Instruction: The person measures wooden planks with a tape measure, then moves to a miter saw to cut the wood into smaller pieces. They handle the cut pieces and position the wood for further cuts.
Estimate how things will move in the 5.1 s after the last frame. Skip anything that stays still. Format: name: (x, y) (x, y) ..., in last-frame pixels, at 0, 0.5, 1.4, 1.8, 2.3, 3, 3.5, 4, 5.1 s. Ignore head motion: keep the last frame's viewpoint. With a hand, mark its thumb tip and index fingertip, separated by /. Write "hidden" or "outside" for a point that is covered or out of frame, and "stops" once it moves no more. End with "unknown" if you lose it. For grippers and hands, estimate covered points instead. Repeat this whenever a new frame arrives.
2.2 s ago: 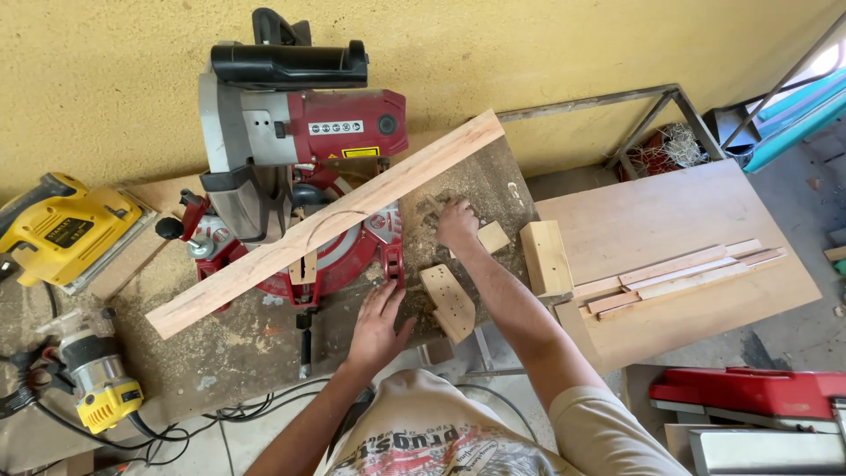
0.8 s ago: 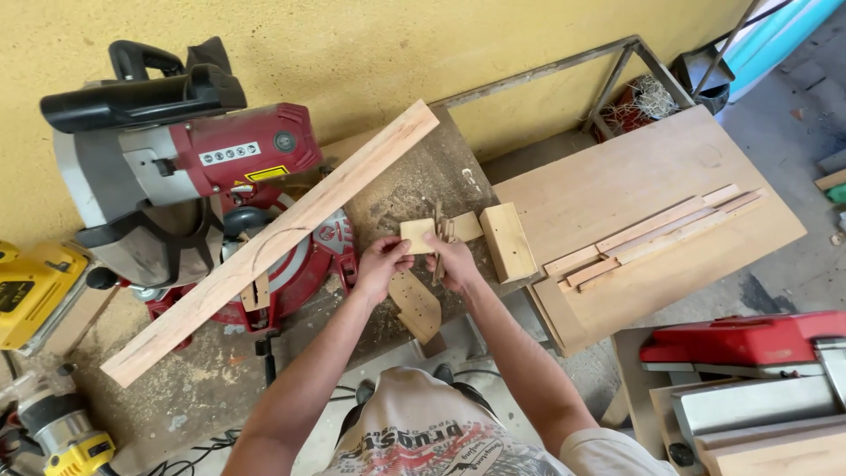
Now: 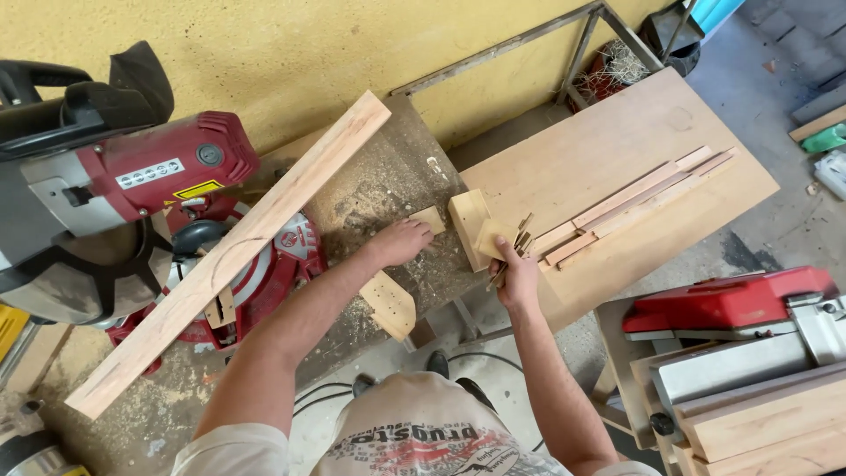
thick pine block: (472, 225) (472, 225) (472, 225) (472, 225) (472, 225) (473, 223) (432, 238) (427, 240) (482, 335)
bunch of small wood scraps and slivers: (505, 243) (515, 246) (436, 237) (401, 245) (390, 245) (386, 233) (408, 237) (389, 250) (439, 325)
small square wood offcut: (427, 221) (433, 223) (412, 231) hidden hidden hidden hidden hidden hidden
small flat brown MDF piece: (547, 294) (547, 294) (547, 294) (547, 294) (547, 294) (547, 294) (547, 294) (547, 294) (543, 413)
left hand: (425, 246)/(426, 243) (427, 238)/(421, 225) (419, 236)/(428, 230) (400, 236)/(400, 242) (402, 235)/(400, 236) (379, 219)/(378, 224) (407, 227)/(412, 226) (384, 238)/(399, 231) (439, 311)/(462, 310)
right hand: (498, 236)/(501, 241) (512, 241)/(514, 248) (433, 235)/(442, 236) (411, 237)/(427, 243) (376, 223)/(395, 226) (431, 234)/(444, 211) (434, 244)/(446, 226) (495, 243)/(489, 239) (520, 433)/(543, 428)

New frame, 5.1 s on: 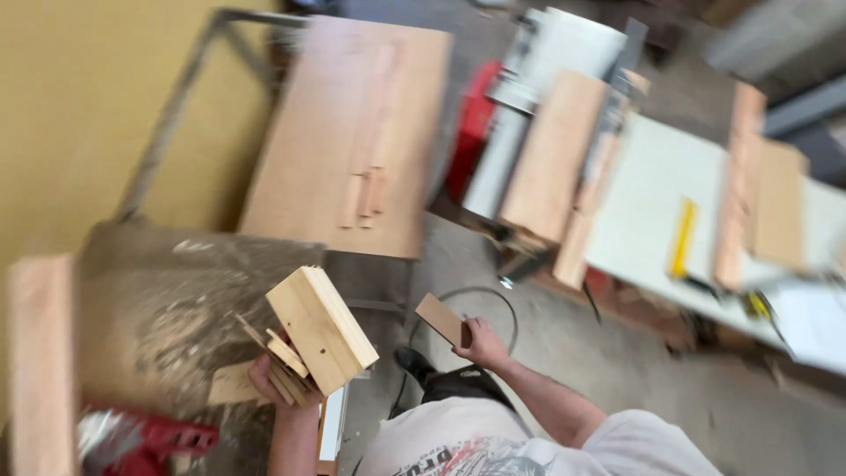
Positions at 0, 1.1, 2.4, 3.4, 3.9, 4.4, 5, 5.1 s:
thick pine block: (322, 329) (674, 365) outside outside outside outside outside outside
bunch of small wood scraps and slivers: (280, 361) (778, 370) outside outside outside outside outside outside
small flat brown MDF piece: (443, 320) (615, 240) stops
left hand: (268, 353)/(286, 332) (784, 358)/(778, 365) outside outside outside outside outside outside
right hand: (454, 346)/(465, 324) (772, 367)/(744, 364) outside outside outside outside outside outside

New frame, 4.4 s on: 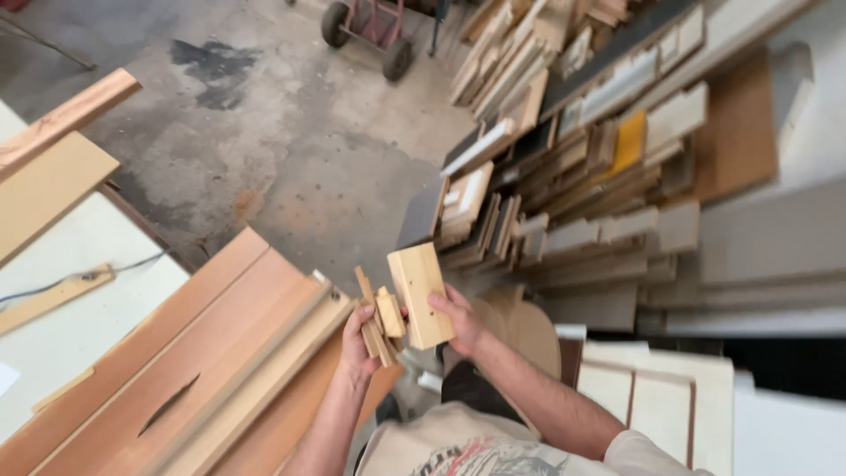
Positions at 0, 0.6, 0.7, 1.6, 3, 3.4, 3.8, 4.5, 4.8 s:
thick pine block: (422, 295) (402, 222) (393, 210) (264, 54) outside outside outside hidden hidden
bunch of small wood scraps and slivers: (379, 319) (383, 185) (375, 168) outside outside outside outside hidden hidden
left hand: (375, 309)/(388, 302) (373, 176)/(391, 172) (364, 158)/(379, 155) outside outside outside outside outside outside
right hand: (424, 297)/(421, 284) (418, 147)/(403, 155) (408, 120)/(391, 133) outside outside outside outside outside outside

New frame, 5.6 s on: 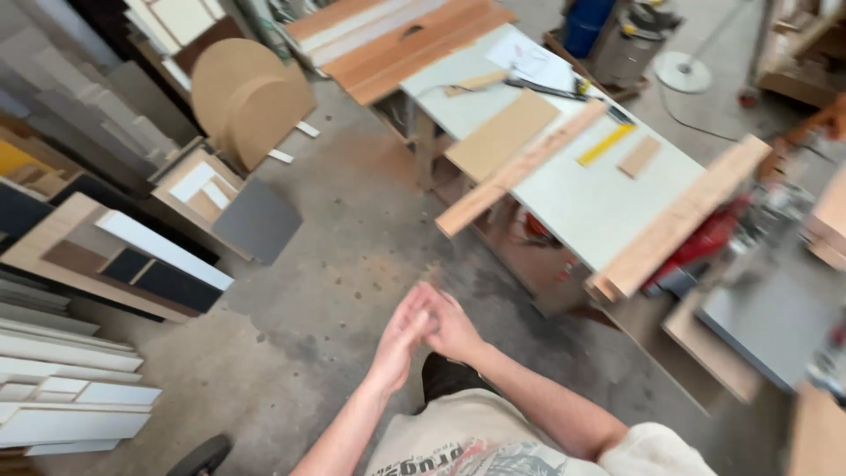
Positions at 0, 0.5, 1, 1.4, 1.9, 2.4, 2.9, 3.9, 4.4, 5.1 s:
left hand: (426, 313)/(417, 289) (283, 161)/(277, 171) (218, 57)/(219, 66) outside outside outside outside outside outside outside
right hand: (418, 329)/(420, 284) (341, 157)/(356, 165) (326, 38)/(341, 43) (360, 9)/(389, 13) outside/(386, 4) outside/(392, 8) (376, 6)/(396, 17) outside outside (802, 9)/(791, 27)

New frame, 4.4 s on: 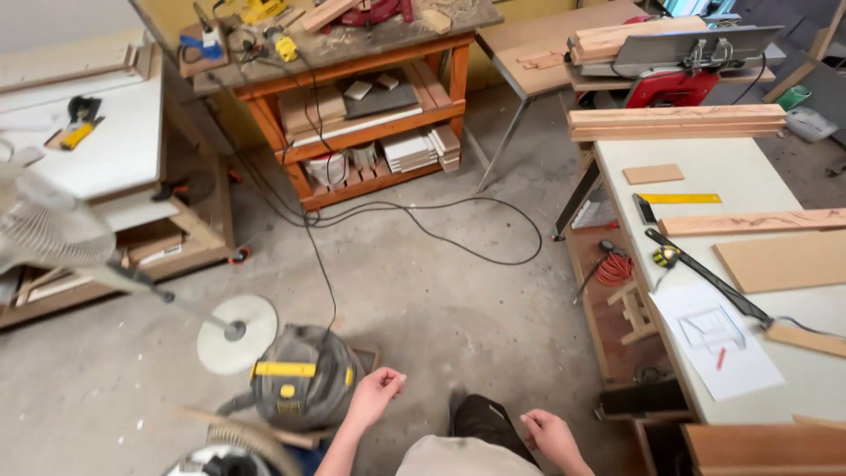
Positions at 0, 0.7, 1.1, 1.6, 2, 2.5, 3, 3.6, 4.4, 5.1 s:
long wooden plank with arc mark: (330, 9) (330, 9) (330, 9) (330, 9) (330, 9) (330, 9) (330, 9) (330, 9) (330, 9) outside
red miter saw: (374, 11) (374, 11) (374, 11) outside outside outside outside outside stops
angled wood block with holes: (435, 20) (435, 20) (435, 20) (427, 15) outside outside outside (523, 3) (516, 36) outside
left hand: (402, 378)/(401, 387) (383, 157)/(383, 164) (378, 79)/(378, 88) (369, 26)/(360, 35) (369, 26)/(369, 38) (384, 25)/(387, 35) (427, 20)/(428, 32) (438, 12)/(432, 27) (421, 12)/(417, 15) outside/(370, 2)
right hand: (525, 418)/(527, 432) (442, 146)/(446, 153) (417, 68)/(422, 74) (424, 21)/(440, 10) outside outside outside (508, 3)/(520, 7) (507, 38)/(527, 43) outside

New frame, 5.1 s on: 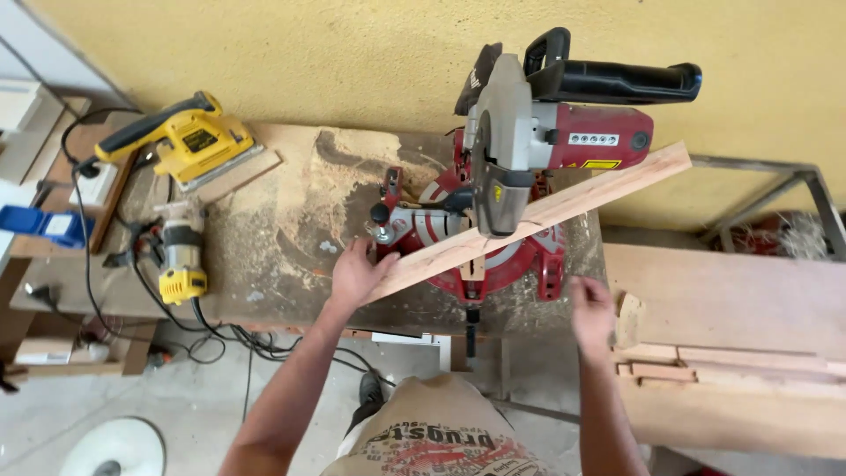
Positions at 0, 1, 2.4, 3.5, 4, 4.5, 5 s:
long wooden plank with arc mark: (526, 221) (513, 230) (326, 245) (295, 228) (296, 230) (304, 233) (316, 237)
yellow and silver trim router: (182, 257) (182, 257) (182, 257) (182, 257) (179, 267) (168, 265) (162, 276)
left hand: (398, 259)/(372, 244) (414, 250)/(409, 242) (275, 259)/(288, 229) (247, 245)/(256, 205) (191, 257)/(125, 251) (186, 271)/(153, 268) (182, 282)/(147, 275)
right hand: (575, 280)/(577, 279) (452, 283)/(452, 285) (503, 268)/(523, 243) (456, 242)/(494, 216) (457, 241)/(488, 223) (438, 236)/(475, 209) (402, 264)/(406, 222)

